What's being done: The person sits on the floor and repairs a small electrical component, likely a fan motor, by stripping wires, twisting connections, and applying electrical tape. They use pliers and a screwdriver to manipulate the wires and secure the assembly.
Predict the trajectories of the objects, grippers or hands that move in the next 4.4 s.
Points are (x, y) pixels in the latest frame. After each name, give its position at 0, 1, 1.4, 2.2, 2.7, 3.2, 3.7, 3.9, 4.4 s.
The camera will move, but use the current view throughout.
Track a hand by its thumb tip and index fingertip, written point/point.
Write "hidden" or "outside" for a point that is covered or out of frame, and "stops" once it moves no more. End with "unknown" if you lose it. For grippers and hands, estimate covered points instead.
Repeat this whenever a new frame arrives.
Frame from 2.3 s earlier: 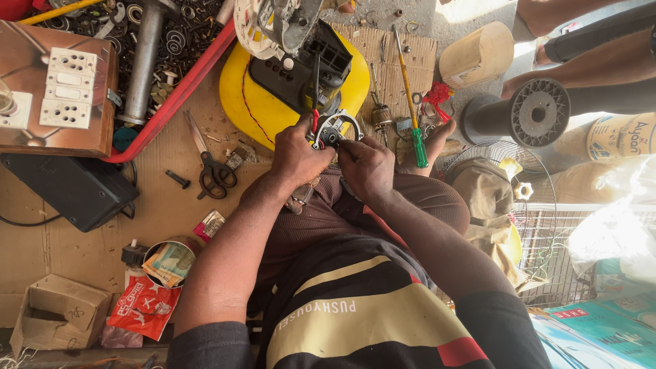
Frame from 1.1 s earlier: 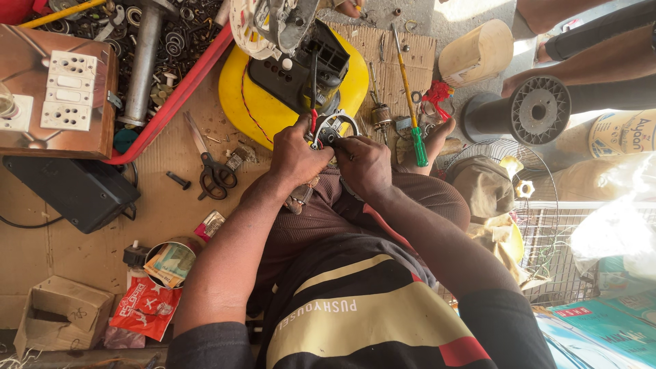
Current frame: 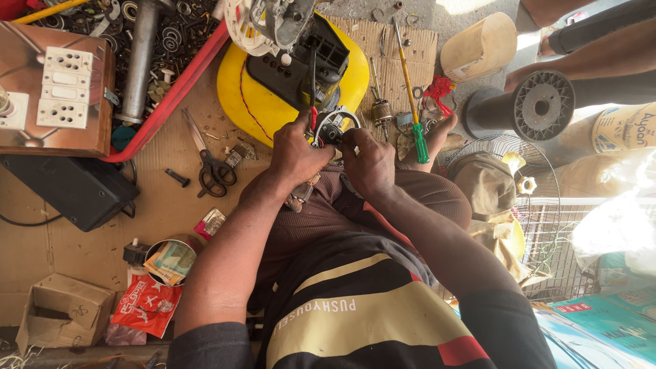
small yellow-handled screwdriver: hidden hidden hidden hidden (370, 137) (371, 137) (381, 162) (372, 159) (365, 156)
left hand: (330, 147)/(319, 121) (334, 153)/(317, 116) (334, 153)/(315, 111) (332, 153)/(315, 109) (330, 149)/(314, 108) (325, 143)/(316, 105) (323, 141)/(310, 108) stops
right hand: (343, 143)/(347, 139) (341, 144)/(340, 135) (339, 144)/(341, 136) (341, 141)/(343, 136) (384, 123)/(386, 123) (369, 137)/(374, 136) (372, 163)/(370, 150) (363, 162)/(365, 148) (359, 158)/(358, 147)

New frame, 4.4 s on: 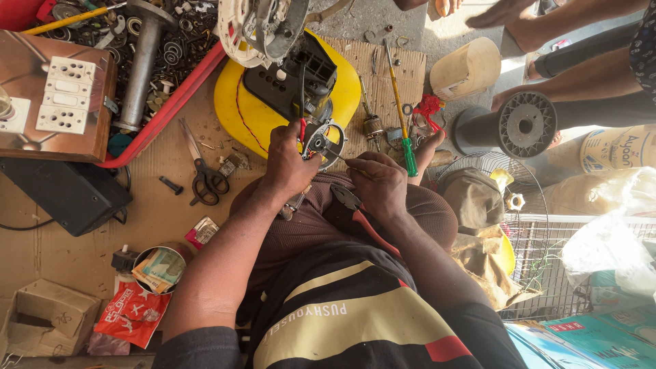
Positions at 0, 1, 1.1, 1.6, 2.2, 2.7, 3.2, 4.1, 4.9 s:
small yellow-handled screwdriver: (357, 169) (348, 161) (346, 163) (351, 159) (343, 163) (342, 161) (341, 160) (347, 153) (336, 145)
left hand: (317, 158)/(307, 124) (318, 158)/(307, 123) (318, 158)/(307, 122) (316, 158)/(304, 119) (317, 158)/(306, 121) (316, 158)/(305, 120) (313, 155)/(301, 115) (316, 139)/(309, 119) (315, 136)/(308, 120)
right hand: (351, 171)/(350, 160) (347, 161)/(351, 157) (343, 162)/(349, 169) (342, 160)/(347, 150) (341, 156)/(340, 168) (339, 158)/(337, 162) (341, 162)/(341, 164) (340, 157)/(341, 144) (334, 148)/(337, 148)

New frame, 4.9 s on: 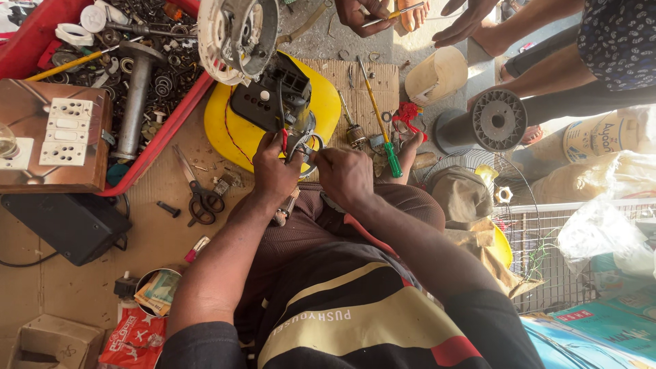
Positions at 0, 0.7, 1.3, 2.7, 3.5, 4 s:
small yellow-handled screwdriver: (317, 156) (316, 160) (310, 156) (303, 162) stops
left hand: (298, 150)/(290, 136) (297, 152)/(289, 133) (298, 152)/(291, 134) (294, 159)/(286, 132) stops
right hand: (316, 159)/(319, 159) (312, 156)/(316, 149) (313, 166)/(310, 163) (312, 159)/(302, 154) (308, 161)/(298, 152) (308, 170)/(302, 160)

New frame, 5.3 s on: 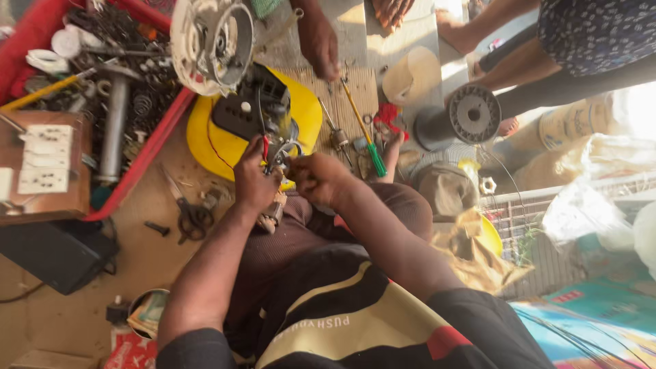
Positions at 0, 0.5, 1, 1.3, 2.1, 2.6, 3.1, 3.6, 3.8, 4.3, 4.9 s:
small yellow-handled screwdriver: (290, 164) (289, 169) (294, 172) (293, 175) (293, 169) (288, 169) (292, 168) (313, 174) (313, 177) (311, 175) (303, 177)
right hand: (294, 169)/(288, 166) (293, 165)/(291, 165) (298, 178)/(293, 171) (292, 175)/(293, 176) (297, 158)/(296, 161) (291, 168)/(290, 169) (294, 165)/(294, 167) (314, 179)/(314, 172) (310, 182)/(310, 171) (308, 179)/(308, 172) (308, 182)/(302, 175)

